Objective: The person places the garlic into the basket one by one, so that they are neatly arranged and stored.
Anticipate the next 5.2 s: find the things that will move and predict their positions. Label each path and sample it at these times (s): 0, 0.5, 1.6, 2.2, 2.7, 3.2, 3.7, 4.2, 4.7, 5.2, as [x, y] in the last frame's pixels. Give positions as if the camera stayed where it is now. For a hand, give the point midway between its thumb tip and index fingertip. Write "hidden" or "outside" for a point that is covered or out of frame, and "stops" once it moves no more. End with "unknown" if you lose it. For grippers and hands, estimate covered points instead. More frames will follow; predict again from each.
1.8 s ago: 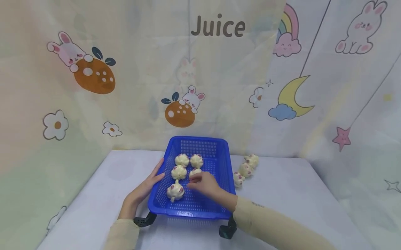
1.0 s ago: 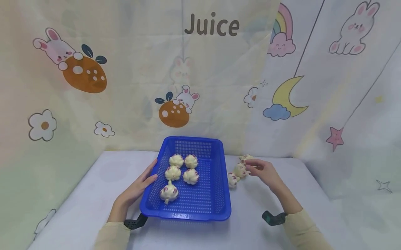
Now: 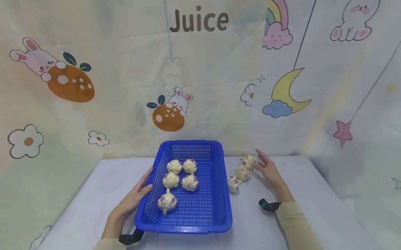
white garlic bulb with purple streaks: [249, 162] [249, 161] [258, 164] [261, 165] [261, 167] [262, 164] [260, 159] [254, 157] [245, 156] [234, 160]
right hand: [257, 157] [254, 160] [262, 160] [263, 162] [263, 164] [265, 162] [263, 158] [258, 156] [249, 157] [238, 161]

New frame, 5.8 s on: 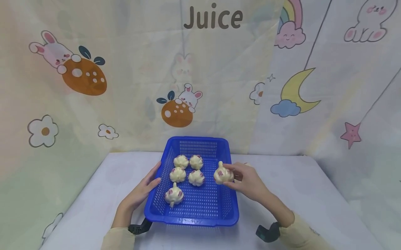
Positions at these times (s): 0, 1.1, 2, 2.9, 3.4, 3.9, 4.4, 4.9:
white garlic bulb with purple streaks: [222, 175] [199, 193] [193, 196] stops
right hand: [224, 176] [198, 194] [192, 198] [192, 195] [191, 194] [192, 193] [208, 170] [244, 167]

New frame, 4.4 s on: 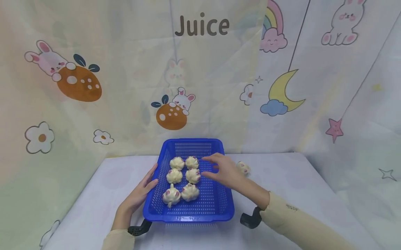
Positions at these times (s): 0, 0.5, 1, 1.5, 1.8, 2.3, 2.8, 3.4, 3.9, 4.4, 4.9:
white garlic bulb with purple streaks: [233, 178] [233, 178] [235, 178] [234, 179] [234, 179] [235, 180] [236, 181] [237, 182] [237, 180] [238, 169] [213, 177]
right hand: [203, 168] [238, 164] [236, 172] [233, 178] [233, 178] [234, 180] [236, 182] [237, 183] [239, 182] [242, 170] [217, 177]

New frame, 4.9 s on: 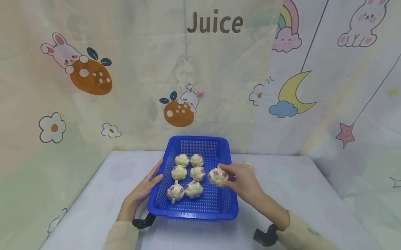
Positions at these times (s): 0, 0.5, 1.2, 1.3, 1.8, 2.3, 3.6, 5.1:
white garlic bulb with purple streaks: [218, 176] [196, 196] [185, 202] [184, 203] [179, 204] stops
right hand: [222, 177] [199, 197] [187, 203] [185, 203] [180, 206] [179, 205] [179, 206] [249, 162]

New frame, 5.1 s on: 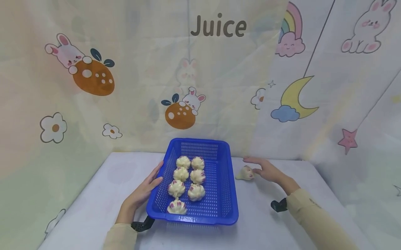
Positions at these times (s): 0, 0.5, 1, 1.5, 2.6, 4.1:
cream garlic bulb with purple streaks: [246, 174] [247, 173] [250, 175] [249, 178] [250, 179] [218, 188]
right hand: [250, 166] [247, 172] [247, 175] [250, 176] [253, 178] [221, 191]

